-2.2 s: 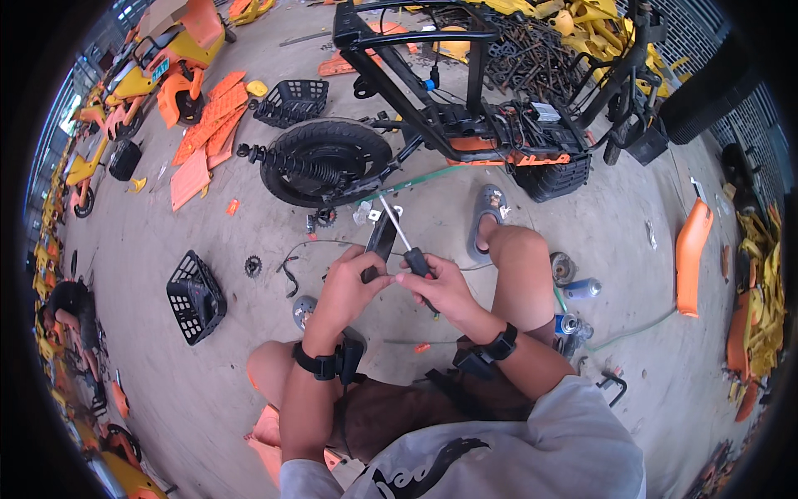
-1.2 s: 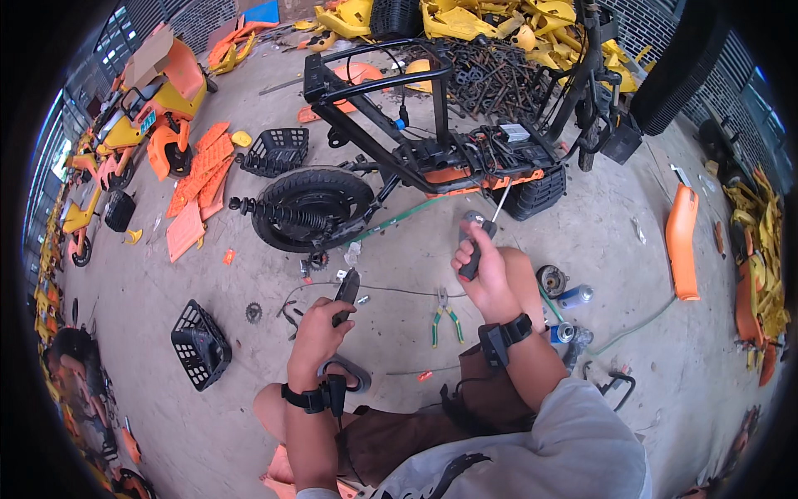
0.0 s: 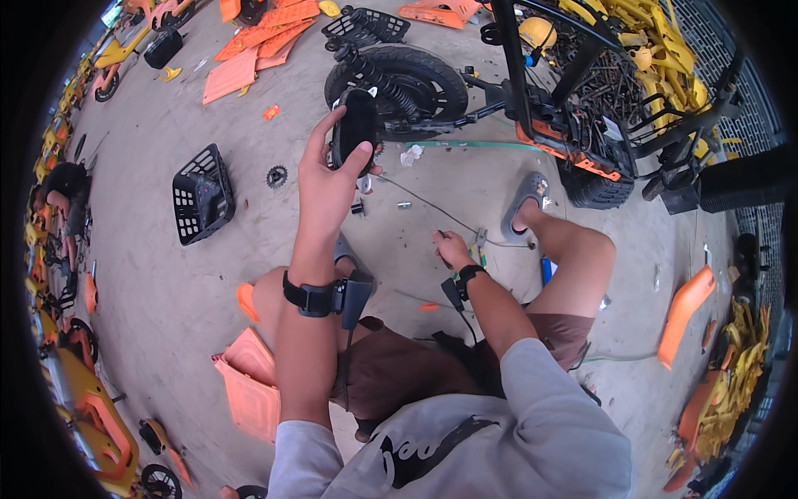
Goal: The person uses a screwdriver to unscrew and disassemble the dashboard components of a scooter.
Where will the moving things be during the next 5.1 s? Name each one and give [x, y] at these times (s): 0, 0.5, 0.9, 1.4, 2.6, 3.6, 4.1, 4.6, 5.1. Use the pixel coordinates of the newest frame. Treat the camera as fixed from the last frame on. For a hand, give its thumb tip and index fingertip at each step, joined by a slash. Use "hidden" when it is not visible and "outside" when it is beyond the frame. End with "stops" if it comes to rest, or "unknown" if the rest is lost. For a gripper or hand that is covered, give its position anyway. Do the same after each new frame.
black and red screwdriver: [441, 237] [453, 270] [451, 244] [443, 219] [494, 166] [484, 175] [482, 165] [498, 152] [459, 146]
black oval scooter dashboard display: [357, 130] [331, 154] [371, 132] [391, 122] [439, 129] [437, 134] [422, 129] [408, 138] [429, 132]
left hand: [368, 145]/[343, 110] [345, 164]/[284, 137] [388, 164]/[335, 128] [406, 147]/[376, 123] [434, 150]/[421, 123] [429, 151]/[423, 129] [411, 138]/[421, 129] [394, 138]/[405, 135] [423, 134]/[437, 137]
right hand: [434, 234]/[436, 244] [433, 244]/[440, 246] [442, 247]/[449, 248] [431, 224]/[432, 223] [469, 166]/[461, 163] [456, 168]/[448, 173] [488, 166]/[484, 140] [530, 165]/[488, 126] [460, 160]/[471, 115]

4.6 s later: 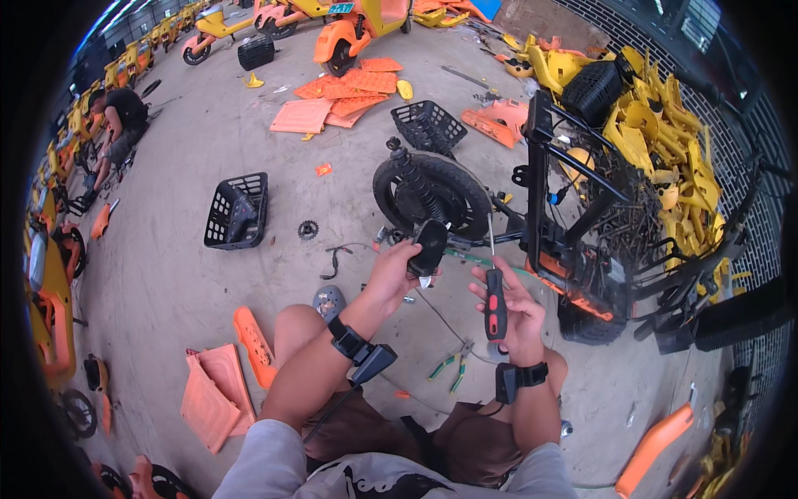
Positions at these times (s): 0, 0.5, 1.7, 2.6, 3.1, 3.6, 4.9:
black and red screwdriver: [494, 281] [464, 268] [405, 262] [392, 255] hidden hidden hidden
black oval scooter dashboard display: [428, 248] [446, 248] [420, 244] [414, 239] hidden hidden hidden
left hand: [416, 244]/[427, 244] [440, 249]/[452, 254] [400, 239]/[418, 257] [379, 229]/[400, 243] [421, 249]/[438, 266] [423, 243]/[442, 262] [407, 240]/[430, 258]
right hand: [515, 298]/[493, 256] [461, 280]/[482, 245] outside unknown

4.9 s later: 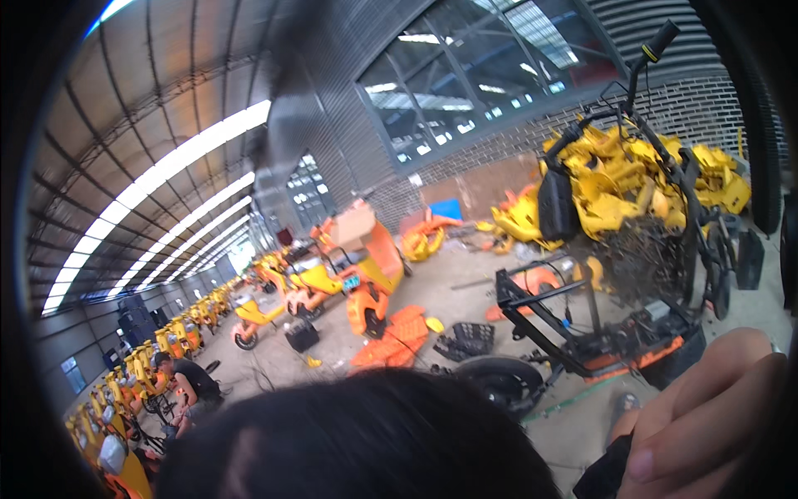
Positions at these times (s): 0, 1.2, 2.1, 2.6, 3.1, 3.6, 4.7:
black and red screwdriver: hidden [501, 417] [478, 429] [474, 427] [480, 416] [483, 418] [531, 390]
black oval scooter dashboard display: hidden [506, 396] [485, 407] [474, 406] [475, 402] [478, 403] [485, 417]
left hand: [465, 413]/[490, 418] [487, 397]/[508, 410] [473, 412]/[493, 421] [462, 412]/[487, 419] [472, 403]/[496, 411] [476, 404]/[495, 410] [485, 427]/[479, 415]
right hand: [670, 431]/[692, 396] [669, 370]/[679, 331] [626, 360]/[628, 334] [586, 403]/[575, 399] [531, 410]/[528, 406] [505, 421]/[504, 421] [551, 362]/[547, 359]

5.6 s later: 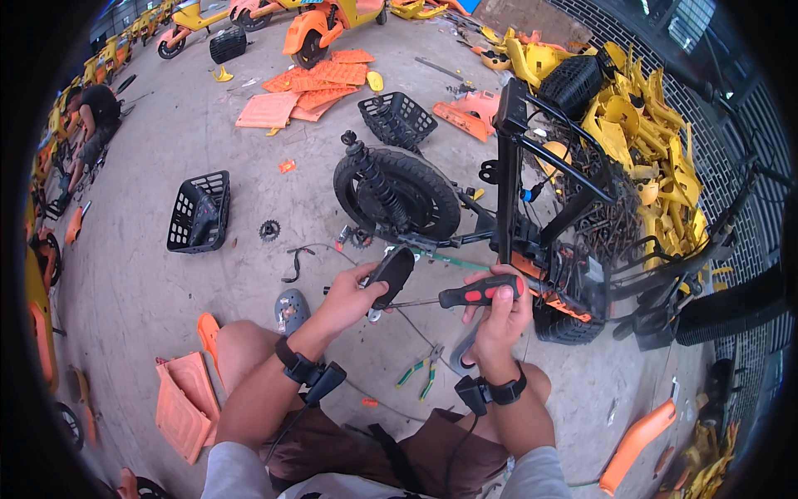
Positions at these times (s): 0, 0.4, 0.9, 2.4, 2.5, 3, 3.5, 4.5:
black and red screwdriver: [453, 297] [447, 296] [447, 285] [448, 281] [448, 286] [443, 281] [452, 287] [442, 284]
left hand: [385, 288]/[390, 268] [382, 286]/[385, 270] [380, 287]/[385, 277] [373, 292]/[380, 286] [375, 290]/[383, 284] [372, 285]/[378, 279] [383, 283]/[388, 276] [370, 284]/[377, 274]
right hand: [504, 285]/[494, 269] [505, 295]/[507, 245] [473, 282]/[483, 250] [469, 265]/[480, 237] [469, 271]/[481, 239] [475, 263]/[487, 232] [500, 273]/[509, 241] [475, 272]/[495, 233]

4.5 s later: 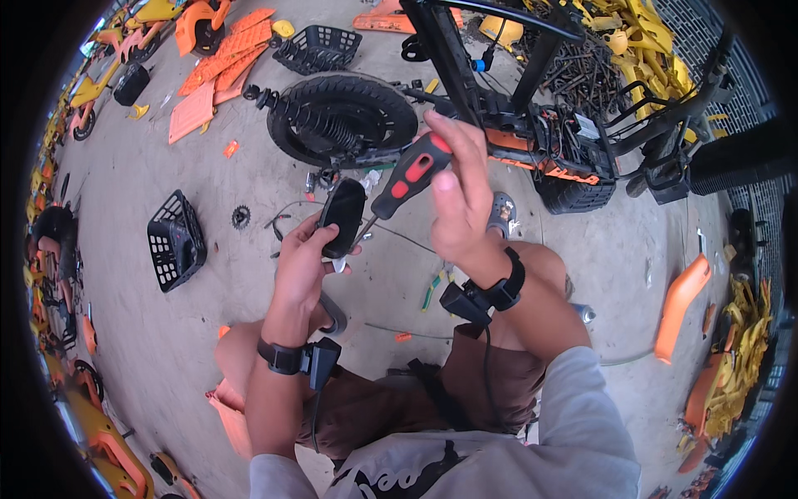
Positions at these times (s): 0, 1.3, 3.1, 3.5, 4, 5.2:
black and red screwdriver: [389, 202] [402, 195] [415, 215] [417, 269] [405, 291] [392, 280]
black oval scooter dashboard display: [342, 217] [352, 222] [308, 178] [283, 192] [277, 204] [269, 205]
left hand: [332, 228]/[339, 213] [343, 229]/[350, 214] [315, 204]/[298, 177] [293, 219]/[275, 190] [282, 215]/[274, 208] [270, 218]/[270, 206]
right hand: [426, 170]/[432, 113] [419, 167]/[423, 125] [405, 179]/[418, 157] [419, 269]/[432, 260] [411, 301]/[418, 295] [396, 289]/[403, 281]

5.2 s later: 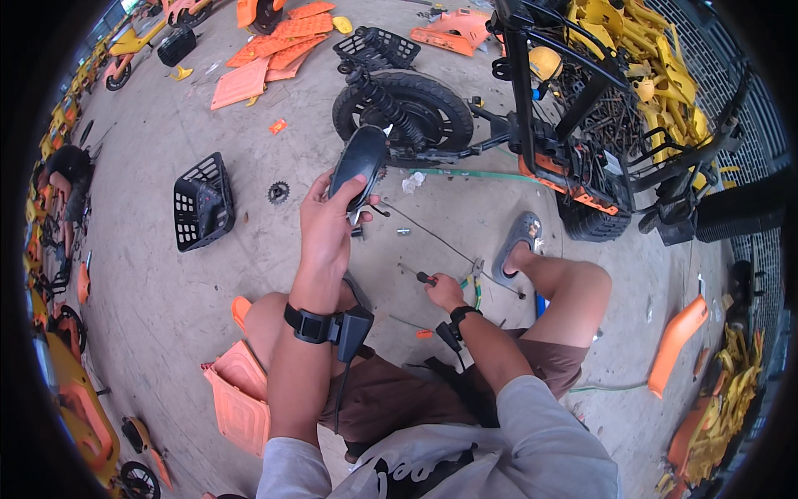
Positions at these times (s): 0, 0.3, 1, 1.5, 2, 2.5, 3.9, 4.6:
black and red screwdriver: [423, 277] [424, 274] [484, 213] [485, 221] [479, 224] [479, 222] [473, 221] [468, 218]
black oval scooter dashboard display: [358, 167] [356, 168] [357, 173] [385, 169] stops
left hand: [360, 177]/[355, 170] [359, 176]/[352, 166] [349, 176]/[344, 168] [371, 173]/[369, 162] [367, 176]/[365, 164] [366, 179]/[365, 164] [383, 182]/[370, 173] [387, 183]/[376, 175]
right hand: [426, 286]/[432, 280] [427, 283]/[433, 279] [497, 238]/[494, 219] [502, 249]/[503, 223] [497, 251]/[500, 222] [497, 250]/[501, 219] [490, 251]/[494, 222] [484, 250]/[491, 218]

